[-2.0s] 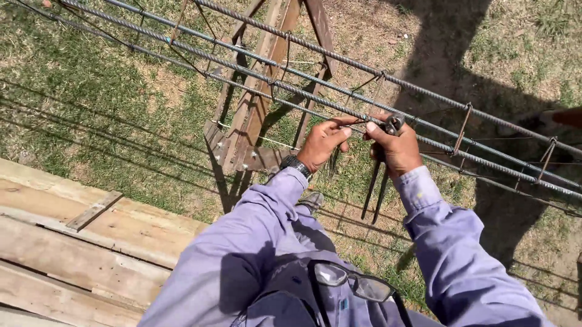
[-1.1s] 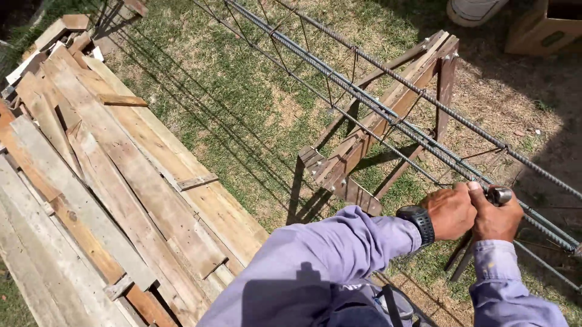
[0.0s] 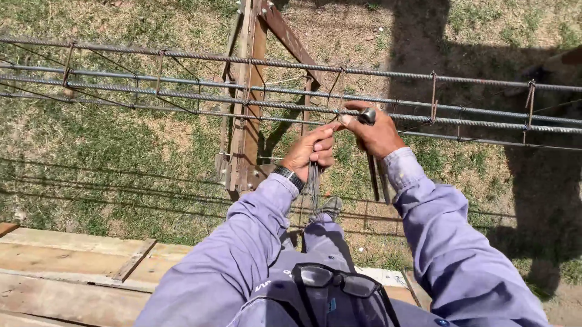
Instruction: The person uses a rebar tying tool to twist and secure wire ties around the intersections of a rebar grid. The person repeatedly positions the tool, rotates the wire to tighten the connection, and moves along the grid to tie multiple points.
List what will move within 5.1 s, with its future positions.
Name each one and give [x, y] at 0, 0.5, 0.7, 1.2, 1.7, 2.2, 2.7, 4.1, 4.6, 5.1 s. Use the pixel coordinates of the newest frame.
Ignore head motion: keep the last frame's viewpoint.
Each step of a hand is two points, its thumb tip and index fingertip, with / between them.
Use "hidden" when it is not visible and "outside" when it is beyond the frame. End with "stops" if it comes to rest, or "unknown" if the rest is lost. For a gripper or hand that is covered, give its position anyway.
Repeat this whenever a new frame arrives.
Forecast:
long steel tying pincers: [374, 153] [356, 202] [334, 191] [334, 182] [340, 163] [336, 182] [349, 168] [331, 178] [329, 201] [340, 195]
bundle of tie wires: [315, 174] [313, 168] [312, 173] [310, 174] [323, 179] [336, 185] hidden [321, 176] [325, 187] [329, 190]
left hand: [332, 133]/[342, 122] [332, 132]/[342, 126] [332, 133]/[342, 130] [329, 131]/[338, 129] [357, 153]/[335, 150] [351, 155]/[349, 161] [367, 158]/[362, 166] [331, 168]/[348, 177] [341, 187]/[345, 195] [335, 182]/[336, 177]
right hand: [341, 119]/[347, 109] [350, 216]/[344, 219] [319, 205]/[332, 196] [327, 192]/[316, 205] [335, 193]/[343, 193] [321, 233]/[316, 228] [344, 222]/[352, 224] [309, 235]/[313, 236] [309, 253]/[316, 243] [327, 248]/[329, 233]

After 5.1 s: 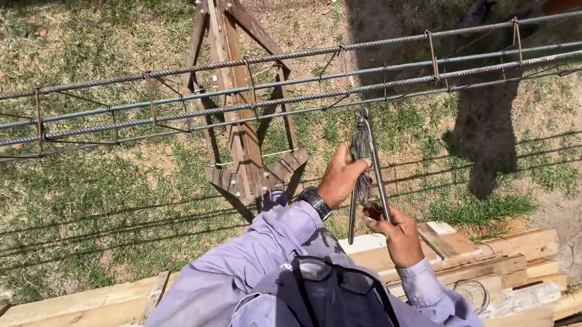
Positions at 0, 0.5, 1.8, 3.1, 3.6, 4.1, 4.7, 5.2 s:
long steel tying pincers: [367, 171] [544, 166] [297, 182] [212, 197] [196, 193] [213, 191] [210, 193] [207, 196]
bundle of tie wires: [362, 168] [351, 206] [237, 226] [172, 220] [157, 228] [156, 218] [154, 224] [146, 238]
left hand: [368, 159]/[364, 154] [368, 221]/[364, 207] [251, 255]/[239, 217] [171, 216]/[190, 219] [157, 213]/[181, 222] [152, 218]/[162, 231] [158, 229]/[163, 225] [151, 234]/[160, 234]
right hand: [371, 223]/[367, 209] outside [267, 181]/[271, 187] [177, 197]/[188, 186] [167, 195]/[175, 189] [187, 180]/[193, 180] [183, 177]/[192, 182] [182, 182]/[191, 186]

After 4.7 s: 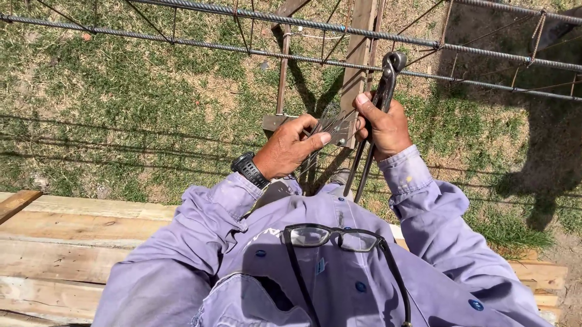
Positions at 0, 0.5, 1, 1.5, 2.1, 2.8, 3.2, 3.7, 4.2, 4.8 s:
long steel tying pincers: [378, 120] [367, 123] [375, 122] [375, 125] [331, 150] [334, 157] [341, 155] [311, 183] [308, 181] [330, 145]
bundle of tie wires: [320, 133] [317, 143] [293, 135] [283, 133] [270, 127] [263, 126] [263, 124] [266, 126] [264, 122] [264, 113]
left hand: [329, 137]/[322, 138] [329, 139]/[328, 143] [320, 134]/[301, 129] [302, 119]/[290, 120] [278, 106]/[272, 108] [284, 106]/[267, 110] [281, 105]/[265, 110] [288, 111]/[273, 114] [290, 109]/[271, 113] [293, 104]/[273, 108]
right hand: [359, 96]/[360, 104] [348, 102]/[351, 110] [359, 100]/[362, 105] [361, 99]/[362, 106] [302, 164]/[305, 146] [311, 164]/[313, 158] [316, 159]/[317, 154] [293, 180]/[293, 176] [298, 180]/[299, 173] [312, 159]/[310, 149]

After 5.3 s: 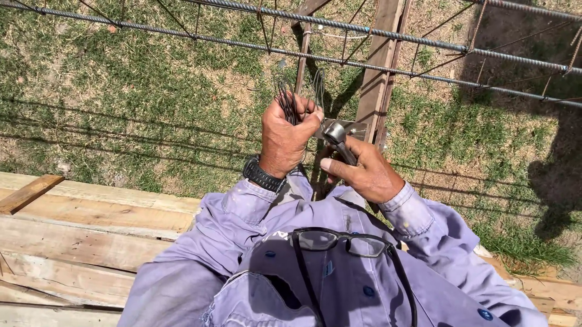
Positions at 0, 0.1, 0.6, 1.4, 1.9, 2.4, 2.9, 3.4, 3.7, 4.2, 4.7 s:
long steel tying pincers: [344, 150] [345, 149] [362, 164] [414, 128] [429, 128] [458, 101] [443, 48] [453, 27] [425, 25] [432, 75] [447, 12]
bundle of tie wires: [289, 114] [292, 111] [287, 144] [326, 155] [357, 164] [351, 139] [345, 114] [335, 97] [330, 87] hidden hidden
left hand: [321, 112]/[305, 112] [322, 112]/[308, 109] [296, 126]/[288, 120] [338, 198]/[352, 138] [376, 169]/[384, 162] [387, 132]/[385, 138] [377, 77]/[381, 82] [367, 55]/[381, 57] [359, 58]/[369, 58] [324, 72]/[333, 62] [372, 49]/[365, 56]
right hand: [327, 166]/[324, 155] [322, 161]/[319, 151] [325, 171]/[322, 169] [416, 92]/[413, 86] [429, 94]/[429, 88] [450, 65]/[447, 70] [415, 37]/[419, 34] [434, 7]/[427, 18] [398, 14]/[396, 22] [412, 51]/[408, 56] outside

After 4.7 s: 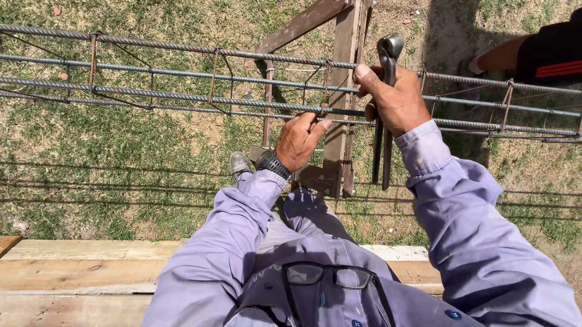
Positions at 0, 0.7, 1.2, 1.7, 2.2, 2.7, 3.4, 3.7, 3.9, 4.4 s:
long steel tying pincers: [386, 104] [340, 127] [324, 157] [334, 150] [366, 158] [356, 143] [334, 150] [342, 142] [341, 139] [333, 114]
left hand: [325, 122]/[320, 124] [318, 119]/[318, 122] [320, 122]/[313, 126] [320, 128]/[313, 126] [321, 118]/[309, 128] [321, 118]/[313, 124] [319, 118]/[312, 130] [318, 119]/[314, 127] [317, 125]/[311, 126] [316, 145]/[311, 117]
right hand: [357, 68]/[358, 81] [338, 127]/[342, 134] [319, 149]/[321, 152] [329, 137]/[331, 140] [341, 139]/[354, 122] [331, 118]/[335, 118] [340, 92]/[328, 102] [326, 106]/[325, 107] [316, 115]/[319, 103] [311, 114]/[323, 109]

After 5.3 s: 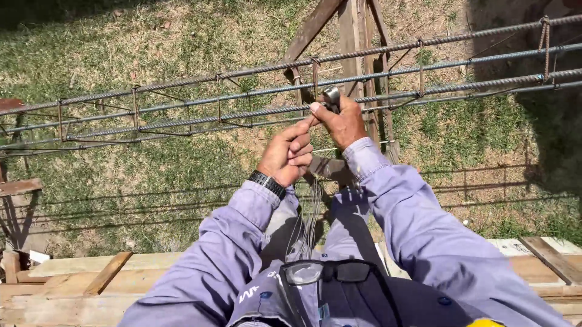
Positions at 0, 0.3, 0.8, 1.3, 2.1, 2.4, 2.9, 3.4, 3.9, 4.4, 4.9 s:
long steel tying pincers: [334, 104] [350, 138] [318, 210] [307, 184] [317, 176] [315, 187] [306, 189] [340, 173] [330, 152] [320, 173] [315, 186]
bundle of tie wires: [307, 207] [289, 202] [289, 200] [291, 201] [309, 201] [328, 197] [306, 194] stops
left hand: [309, 127]/[320, 117] [305, 128]/[322, 117] [306, 126]/[319, 117] [310, 125]/[313, 123] [338, 132]/[333, 138] [335, 131]/[330, 145] [330, 130]/[325, 150] [328, 139]/[329, 147] [351, 144]/[339, 156] [332, 153]/[327, 162] [332, 158]/[326, 173]
right hand: [316, 105]/[317, 104] [327, 109]/[331, 91] [309, 208]/[308, 213] [289, 172]/[299, 167] [307, 172]/[310, 179] [306, 194]/[333, 186] [294, 218]/[288, 213] [343, 209]/[349, 209] [328, 202]/[343, 189] [301, 214]/[315, 216] [297, 214]/[337, 206]

